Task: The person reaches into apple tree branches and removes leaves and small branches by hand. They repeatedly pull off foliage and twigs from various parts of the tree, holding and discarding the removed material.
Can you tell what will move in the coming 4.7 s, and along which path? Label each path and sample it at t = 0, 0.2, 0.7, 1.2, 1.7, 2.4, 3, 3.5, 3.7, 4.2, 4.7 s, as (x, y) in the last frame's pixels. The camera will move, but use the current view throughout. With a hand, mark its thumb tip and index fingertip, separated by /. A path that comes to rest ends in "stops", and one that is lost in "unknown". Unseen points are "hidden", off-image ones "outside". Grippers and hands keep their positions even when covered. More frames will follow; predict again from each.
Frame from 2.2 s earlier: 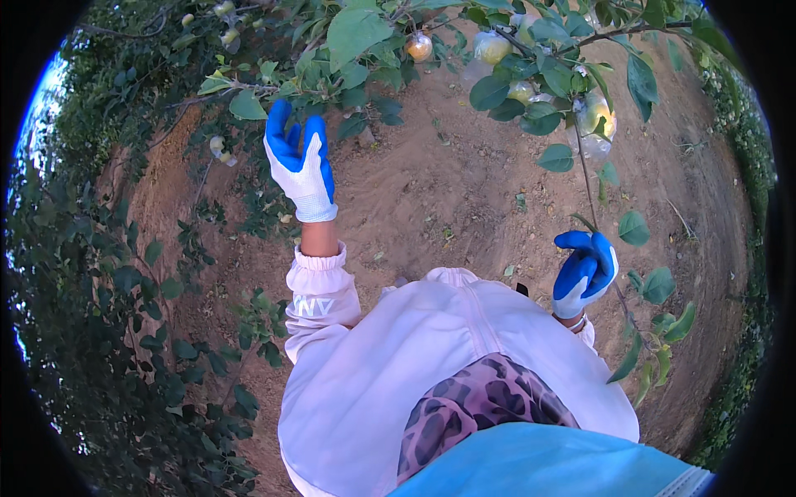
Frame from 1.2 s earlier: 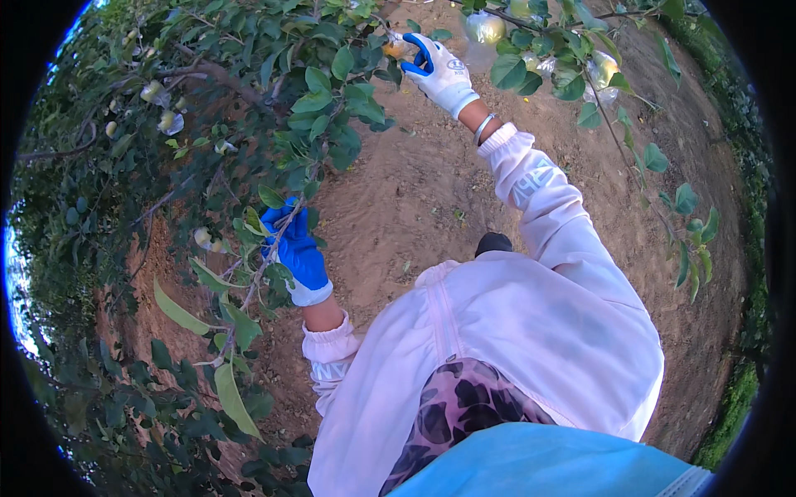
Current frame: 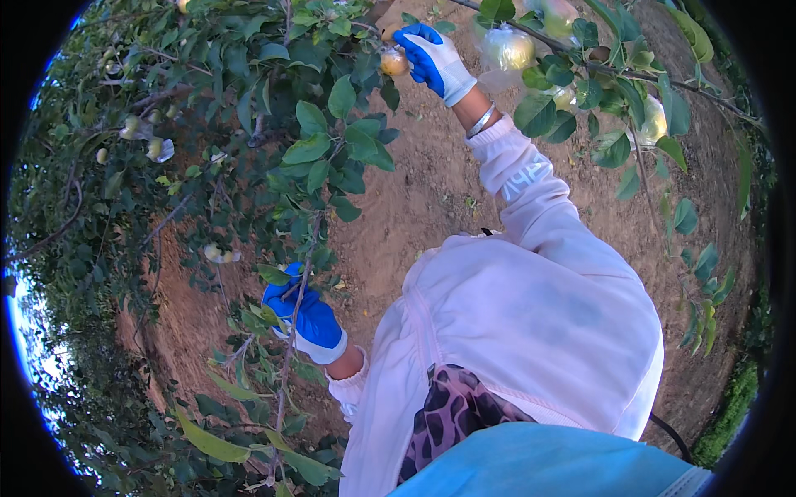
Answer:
long forked leafy apple branch: (306, 271) (308, 270) (307, 271) (309, 268) (328, 259) (346, 244) (358, 229) (362, 193) (381, 148) (405, 146) (390, 209)
left hand: (278, 298)/(285, 277) (277, 299)/(285, 278) (279, 301)/(286, 279) (280, 297)/(286, 278) (296, 305)/(289, 292) (321, 306)/(303, 303) (343, 281)/(325, 272) (390, 251)/(353, 219) (397, 267)/(359, 239) (391, 306)/(363, 280) (379, 355)/(337, 293)
right hand: (402, 35)/(397, 36) (414, 31)/(402, 32) (374, 50)/(378, 29) (381, 28)/(383, 16) (354, 72)/(349, 53) (279, 79)/(282, 45) (325, 120)/(307, 106) (376, 224)/(344, 200) (381, 194)/(361, 170) (414, 193)/(404, 157) (407, 241)/(391, 220)

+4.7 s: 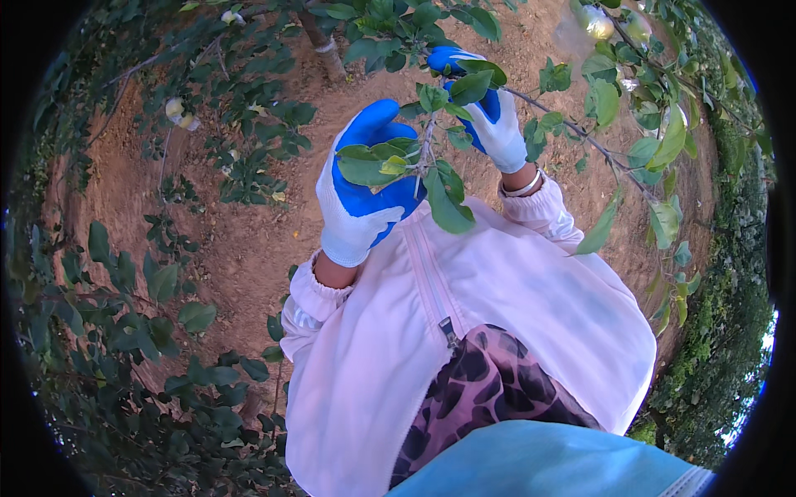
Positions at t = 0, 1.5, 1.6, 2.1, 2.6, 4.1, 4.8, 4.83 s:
long forked leafy apple branch: (445, 77) (505, 75) (508, 69) (515, 85) (476, 18) stops
shoot with broad green leaves: hidden hidden hidden hidden (128, 349) (123, 269) (113, 213) (113, 216)
left hand: (414, 193)/(379, 110) (429, 194)/(438, 172) (428, 186)/(435, 167) (458, 189)/(459, 162) (414, 237)/(407, 196) (268, 403)/(233, 383) unknown
right hand: (455, 108)/(459, 75) (528, 100)/(529, 74) (527, 100)/(530, 76) (563, 105)/(556, 87) (571, 95)/(560, 67) (160, 277)/(137, 277) (139, 245)/(128, 245) (140, 247)/(130, 249)

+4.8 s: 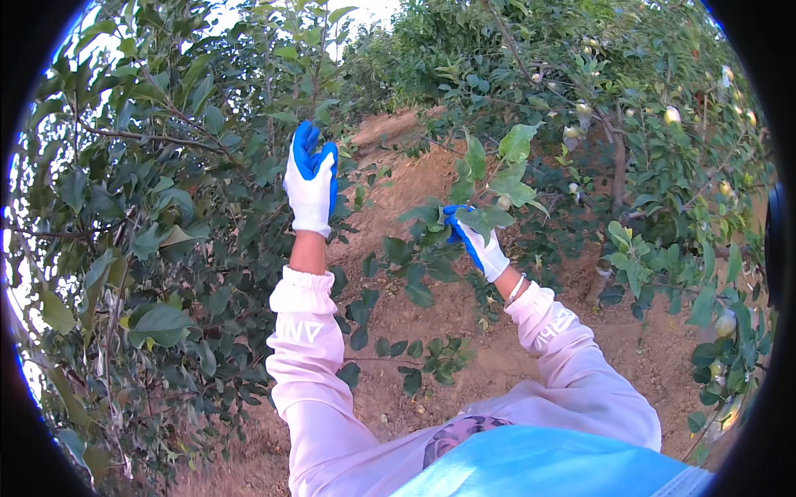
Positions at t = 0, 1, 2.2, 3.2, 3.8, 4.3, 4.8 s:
branch with yellow-green leaves: (316, 68) (460, 197) (482, 223) (491, 261) (492, 260) (487, 265) (489, 277)
left hand: (332, 150)/(305, 127) (397, 236)/(393, 215) (402, 248)/(401, 224) (398, 264)/(401, 238) (403, 264)/(405, 241) (403, 265)/(403, 244) (403, 269)/(405, 248)
right hand: (455, 221)/(450, 215) (482, 226)/(472, 220) (481, 277)/(485, 256) (561, 298)/(579, 273) (570, 302)/(579, 278) (596, 299)/(609, 279) (573, 312)/(565, 294)

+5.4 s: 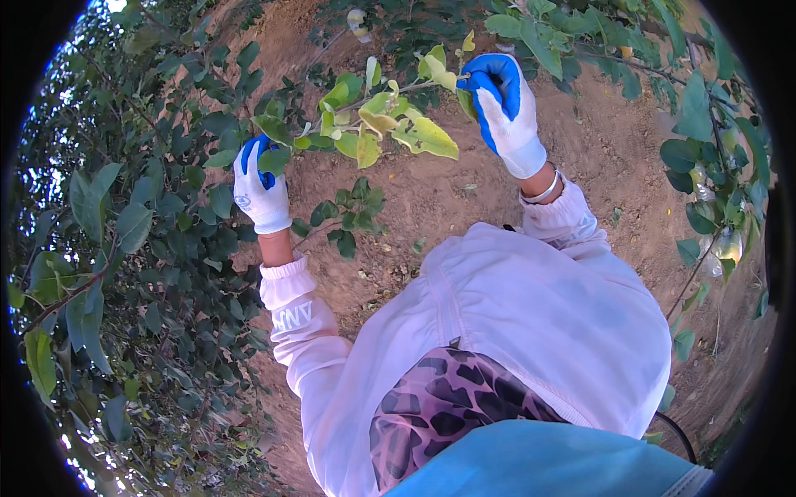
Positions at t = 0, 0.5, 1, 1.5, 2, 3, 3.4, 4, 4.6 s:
branch with yellow-green leaves: (352, 109) (360, 134) (350, 145) (347, 143) (350, 127) (320, 59) (307, 71) (316, 84) (312, 80)
left hand: (273, 159)/(261, 140) (270, 160)/(256, 141) (269, 162)/(256, 144) (270, 159)/(260, 141) (267, 159)/(259, 136) (249, 141)/(225, 117) (109, 285)/(104, 274) (68, 262)/(64, 266) (81, 280)/(80, 268)
right hand: (473, 87)/(474, 69) (518, 95)/(507, 68) (406, 162)/(383, 138) (413, 167)/(389, 148) (470, 88)/(467, 70) (315, 80)/(299, 65) (282, 79)/(266, 84) (298, 80)/(288, 79) (307, 81)/(296, 73)

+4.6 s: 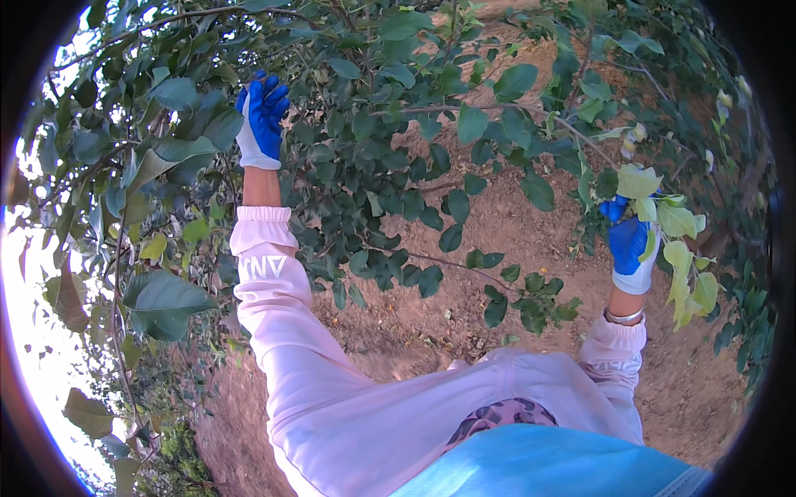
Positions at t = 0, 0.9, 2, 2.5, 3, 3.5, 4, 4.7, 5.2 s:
branch with yellow-green leaves: (644, 201) (649, 196) (636, 153) hidden hidden hidden hidden hidden hidden
reddish branch with large dark leaves: (122, 255) (122, 255) (173, 325) (289, 338) (299, 340) (298, 359) (330, 308) (282, 366) hidden
thin shoot with light green leaves: hidden hidden hidden (184, 268) (184, 268) (184, 268) (184, 268) (208, 286) (229, 320)
left hand: (251, 86)/(261, 75) (183, 207)/(239, 143) (168, 284)/(144, 253) (273, 285)/(250, 273) (288, 292)/(264, 283) (288, 296)/(257, 285) (210, 256)/(187, 242) (238, 271)/(222, 254) (249, 301)/(240, 286)
right hand: (645, 201)/(634, 176) (637, 180)/(624, 159) (608, 174)/(603, 149) (468, 348)/(445, 316) (329, 396)/(315, 354) (324, 390)/(311, 362) (366, 348)/(363, 306) (324, 393)/(303, 363) (256, 385)/(235, 361)

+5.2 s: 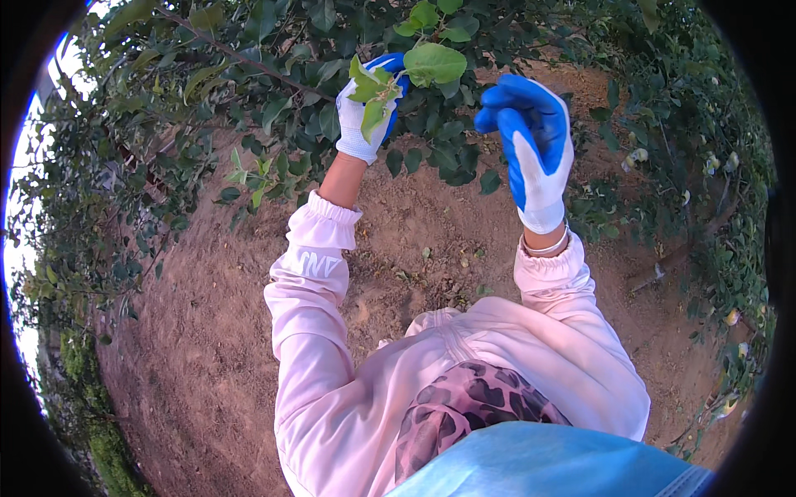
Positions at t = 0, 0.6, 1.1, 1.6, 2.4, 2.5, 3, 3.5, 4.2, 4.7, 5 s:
thin shoot with light green leaves: (400, 72) (397, 119) (421, 127) (408, 109) (375, 114) (374, 115) (373, 114) (375, 124) (366, 124) (386, 100) (394, 110)
left hand: (389, 85)/(385, 65) (409, 101)/(408, 78) (418, 115)/(426, 95) (398, 109)/(392, 82) (380, 142)/(373, 125) (376, 144)/(368, 126) (359, 157)/(369, 148) (362, 148)/(368, 136) (362, 154)/(357, 136) (326, 223)/(324, 210) (306, 256)/(307, 248)
right hand: (511, 124)/(516, 79) (416, 120)/(415, 103) (447, 145)/(453, 126) (415, 125)/(410, 98) (389, 130)/(379, 110) (388, 131)/(378, 111) (391, 129)/(382, 109) (387, 140)/(377, 121) (378, 141)/(371, 121) (393, 120)/(393, 94) (403, 131)/(403, 108)

